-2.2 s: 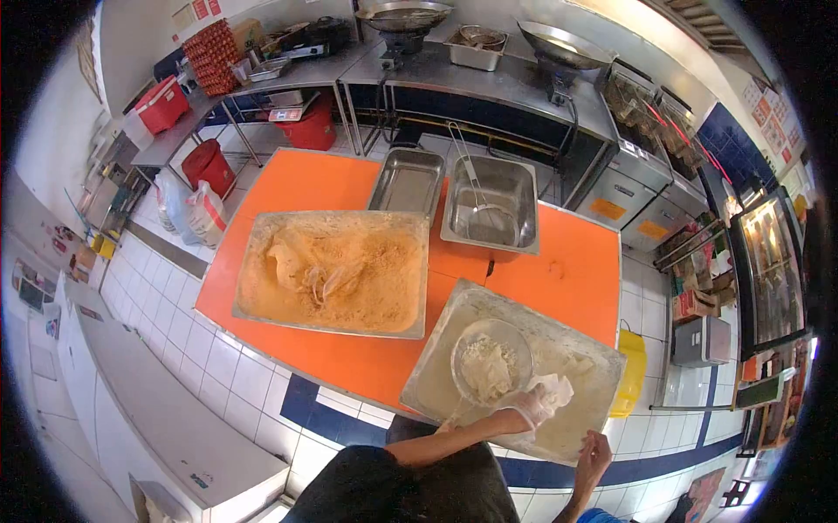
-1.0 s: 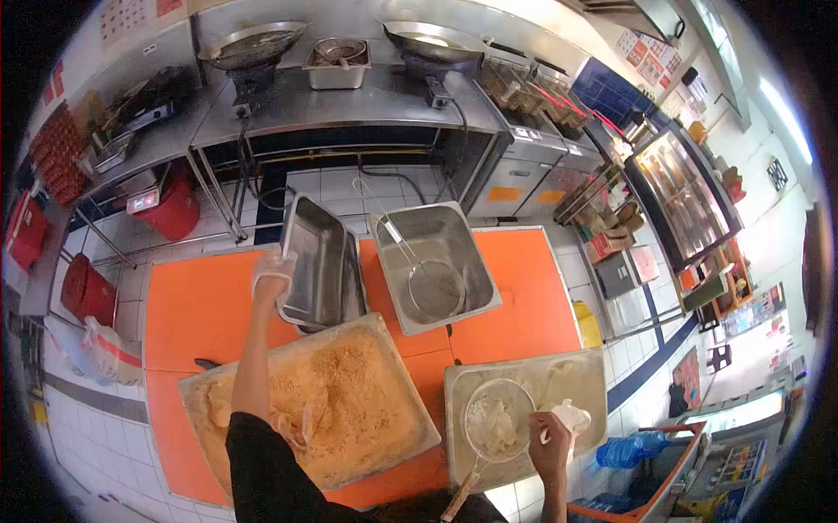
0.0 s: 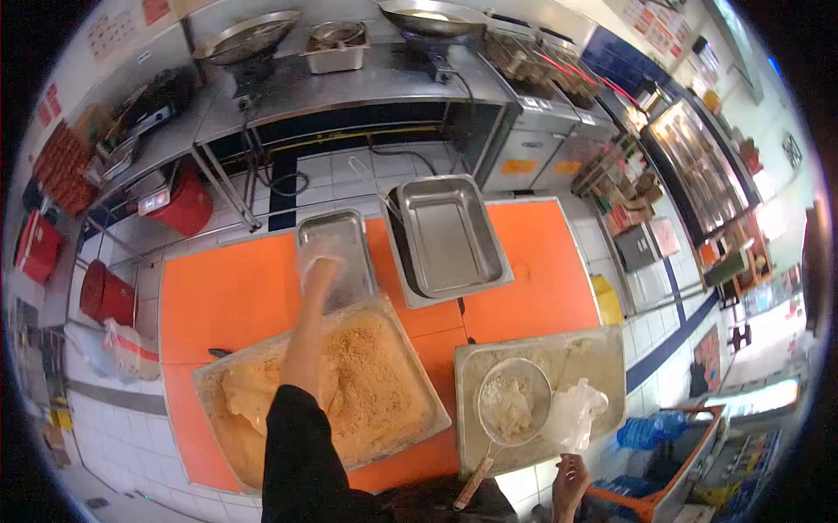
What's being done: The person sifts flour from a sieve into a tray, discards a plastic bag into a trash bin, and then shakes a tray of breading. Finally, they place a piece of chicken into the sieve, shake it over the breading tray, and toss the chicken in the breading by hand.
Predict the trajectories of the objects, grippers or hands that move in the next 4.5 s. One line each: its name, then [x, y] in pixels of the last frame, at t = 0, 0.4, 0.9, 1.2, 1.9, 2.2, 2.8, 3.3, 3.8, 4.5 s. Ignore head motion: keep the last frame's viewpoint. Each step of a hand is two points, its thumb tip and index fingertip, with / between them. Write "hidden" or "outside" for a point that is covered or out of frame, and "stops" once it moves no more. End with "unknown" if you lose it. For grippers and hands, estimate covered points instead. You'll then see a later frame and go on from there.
shallow steel tray: [335, 259] [366, 257] [373, 255] [363, 257] [349, 268] [349, 268] [349, 268] [339, 264] [344, 263] [341, 290]
tray of orange breading: [325, 392] [325, 392] [325, 392] [325, 392] [328, 385] [336, 414] [351, 433] stops
left hand: [335, 238]/[327, 239] [327, 261]/[318, 263] [403, 234]/[387, 239] [386, 229]/[373, 233] [384, 294]/[359, 305] [426, 340]/[396, 344] [444, 361]/[413, 368] [315, 281]/[311, 288] [387, 265]/[378, 248] [561, 387]/[549, 384]
right hand: [566, 455]/[564, 457] [561, 454]/[559, 456] [563, 454]/[562, 456] [573, 469]/[571, 470] [561, 474]/[558, 475] [568, 463]/[560, 468] [540, 450]/[545, 441] [560, 482]/[552, 487] [520, 515]/[519, 519] [508, 515]/[507, 518]

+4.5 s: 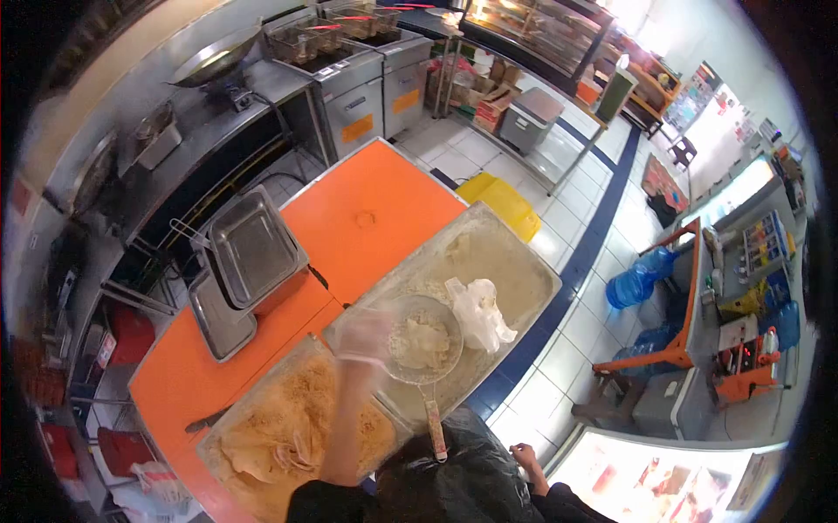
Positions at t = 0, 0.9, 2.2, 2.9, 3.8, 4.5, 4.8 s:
white plastic bag: [481, 314] [467, 295] [190, 285] stops
round sieve with wooden handle: [419, 340] [419, 340] [419, 340] [411, 326] [506, 258] [547, 244] [555, 242]
left hand: [381, 309]/[377, 312] [463, 300]/[456, 291] [257, 339]/[268, 340] [435, 372]/[430, 371] [444, 346]/[431, 327] [493, 304]/[486, 296] [479, 323]/[466, 315]
right hand: [509, 443]/[512, 445] [530, 398]/[528, 401] [506, 407]/[504, 411] [498, 410]/[495, 410] [530, 350]/[531, 348] [572, 337]/[564, 340] [579, 332]/[570, 329]

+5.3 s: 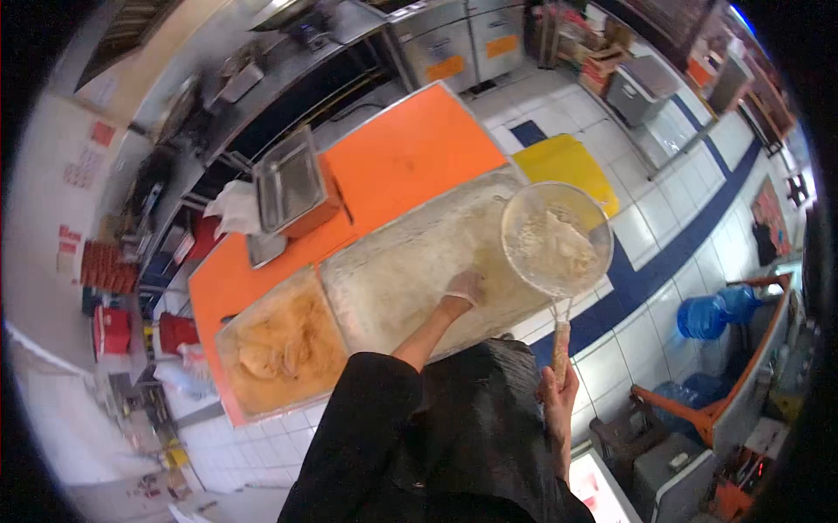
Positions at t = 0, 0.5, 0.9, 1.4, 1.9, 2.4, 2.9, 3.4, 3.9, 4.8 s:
round sieve with wooden handle: [557, 241] [552, 243] [581, 252] [581, 251] [509, 238] [498, 243] [501, 229] [488, 231] stops
left hand: [479, 287]/[479, 276] [428, 311]/[416, 294] [488, 303]/[486, 282] [491, 266]/[491, 251] [497, 241]/[495, 210] [436, 270]/[422, 246] [439, 267]/[436, 244] [454, 254]/[448, 228] [471, 277]/[478, 260] [401, 315]/[399, 304]
right hand: [545, 365]/[548, 355] [551, 372]/[558, 355] [559, 380]/[560, 374] [551, 380]/[556, 369] [503, 359]/[507, 353] [471, 345]/[476, 338] [467, 336]/[470, 328] [498, 321]/[511, 320] [566, 254]/[576, 251] [569, 255]/[571, 253]

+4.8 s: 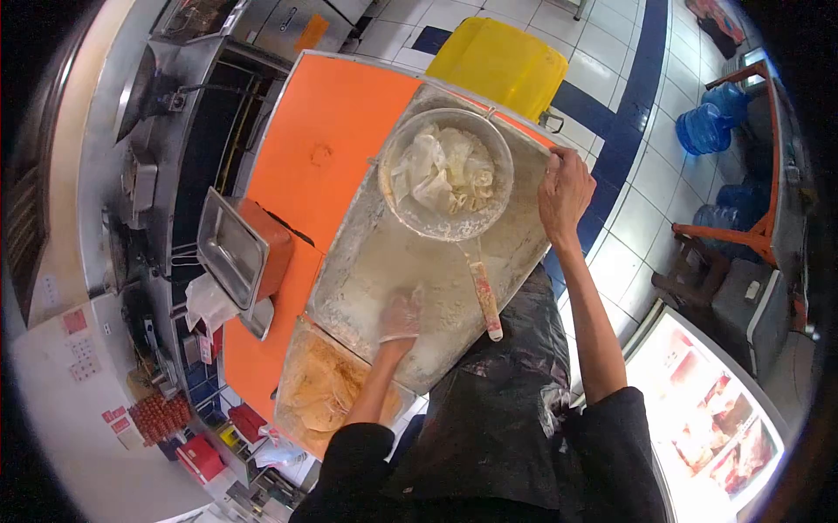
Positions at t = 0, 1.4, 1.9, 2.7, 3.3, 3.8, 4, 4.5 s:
left hand: [415, 306]/[406, 293] [457, 298]/[457, 280] [438, 317]/[421, 302] [427, 254]/[420, 240] [453, 260]/[443, 241] [491, 271]/[497, 249] [480, 227]/[482, 205] [434, 264]/[436, 246]

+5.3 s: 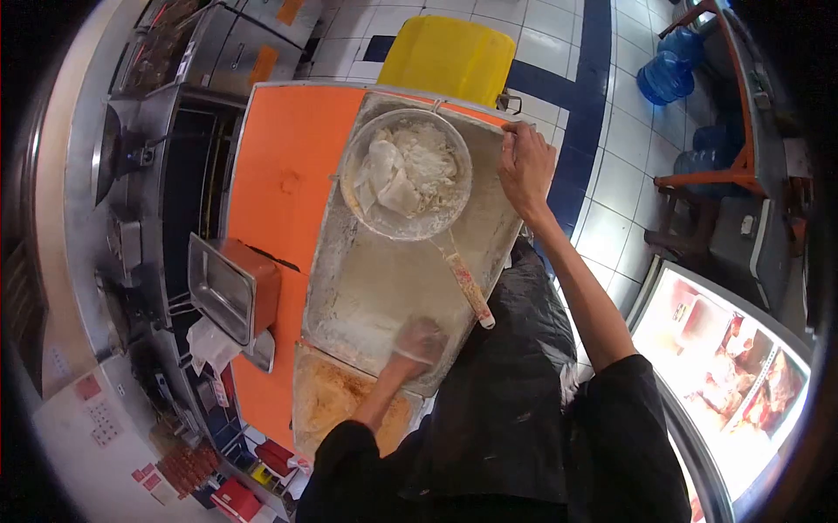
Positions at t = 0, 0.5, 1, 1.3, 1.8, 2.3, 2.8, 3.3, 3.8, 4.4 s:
left hand: [439, 334]/[442, 323] [453, 322]/[438, 311] [392, 262]/[390, 240] [391, 241]/[361, 213] [356, 300]/[362, 279] [450, 293]/[434, 271] [468, 208]/[462, 191] [412, 323]/[408, 316] [445, 338]/[435, 324] [465, 276]/[457, 265]
right hand: [511, 133]/[510, 127] [506, 127]/[505, 121] [505, 130]/[504, 122] [502, 137]/[510, 121] [397, 356]/[391, 345] [498, 161]/[504, 163] [497, 120]/[504, 116] [503, 117]/[505, 118] [506, 118]/[507, 119] [503, 118]/[506, 125]

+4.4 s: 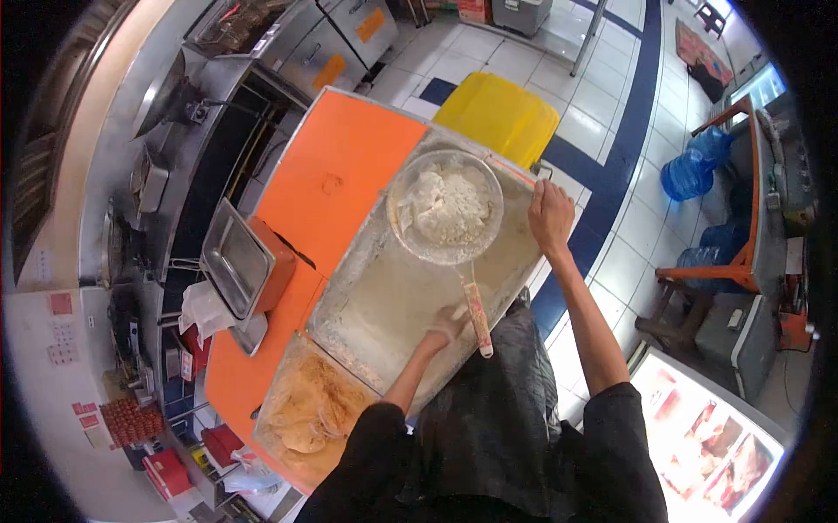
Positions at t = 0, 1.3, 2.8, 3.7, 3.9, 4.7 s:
round sieve with wooden handle: [445, 208] [434, 208] [427, 255] [434, 256] [431, 249] [421, 266]
flour-covered plastic scrap: [424, 199] [424, 199] [424, 199] [398, 257] [405, 246] [397, 253]
left hand: [469, 312]/[463, 302] [437, 300]/[446, 306] [433, 335]/[441, 346] [429, 341]/[446, 359] [430, 345]/[433, 345] [429, 344]/[433, 355]
right hand: [539, 180]/[540, 187] [610, 314]/[604, 316] [582, 362]/[577, 366] [420, 267]/[414, 259] [433, 267]/[430, 261] [436, 244]/[436, 241]

